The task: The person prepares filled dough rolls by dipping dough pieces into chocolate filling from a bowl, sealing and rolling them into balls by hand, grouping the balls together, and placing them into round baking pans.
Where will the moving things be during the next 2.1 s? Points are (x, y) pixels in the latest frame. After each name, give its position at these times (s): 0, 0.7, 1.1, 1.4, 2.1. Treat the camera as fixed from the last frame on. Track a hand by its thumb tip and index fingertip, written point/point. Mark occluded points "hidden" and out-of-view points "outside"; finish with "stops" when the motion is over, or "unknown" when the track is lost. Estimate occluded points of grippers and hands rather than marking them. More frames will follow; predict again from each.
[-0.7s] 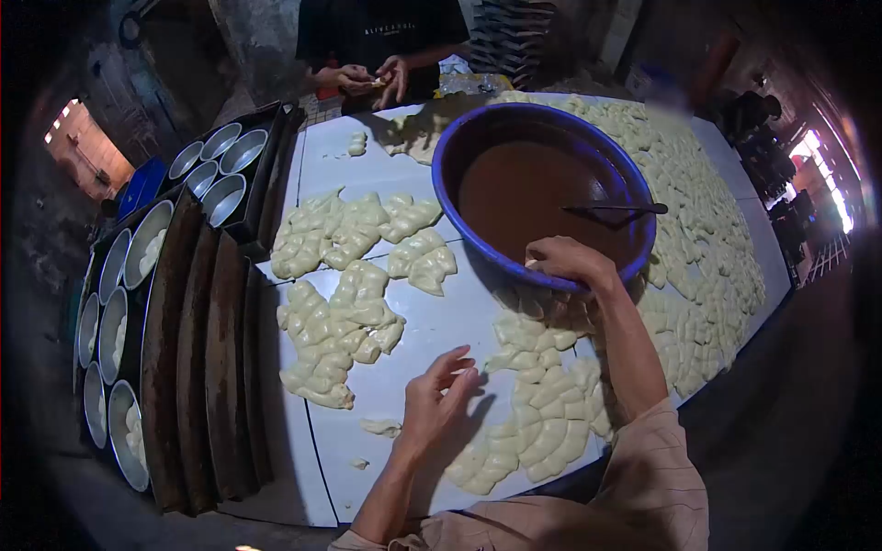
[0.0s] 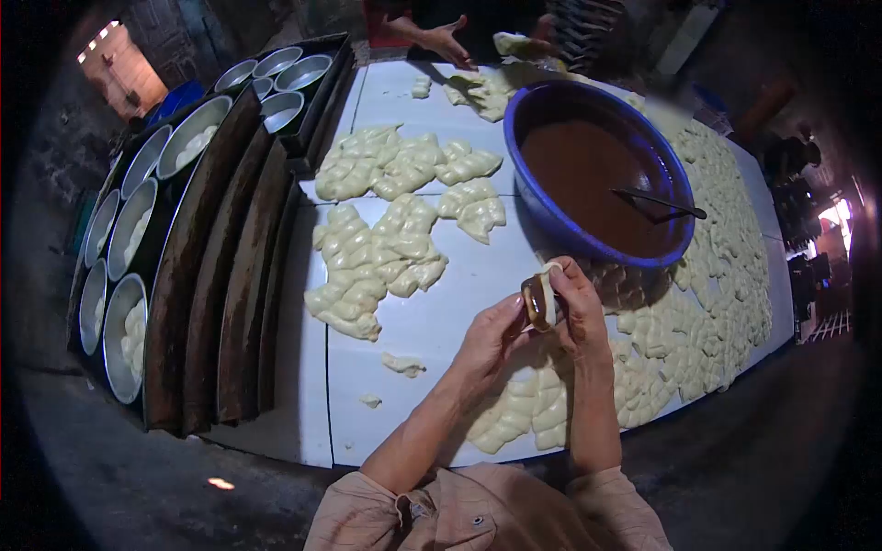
pale dough piece: (542, 298) (459, 325) (464, 340) (449, 342) (394, 363)
left hand: (517, 297)/(536, 292) (454, 303)/(459, 299) (456, 333)/(465, 321) (446, 333)/(453, 332) (396, 385)/(372, 351)
right hand: (555, 271)/(549, 269) (464, 335)/(460, 319) (463, 328)/(471, 321) (452, 339)/(459, 323) (395, 366)/(395, 357)

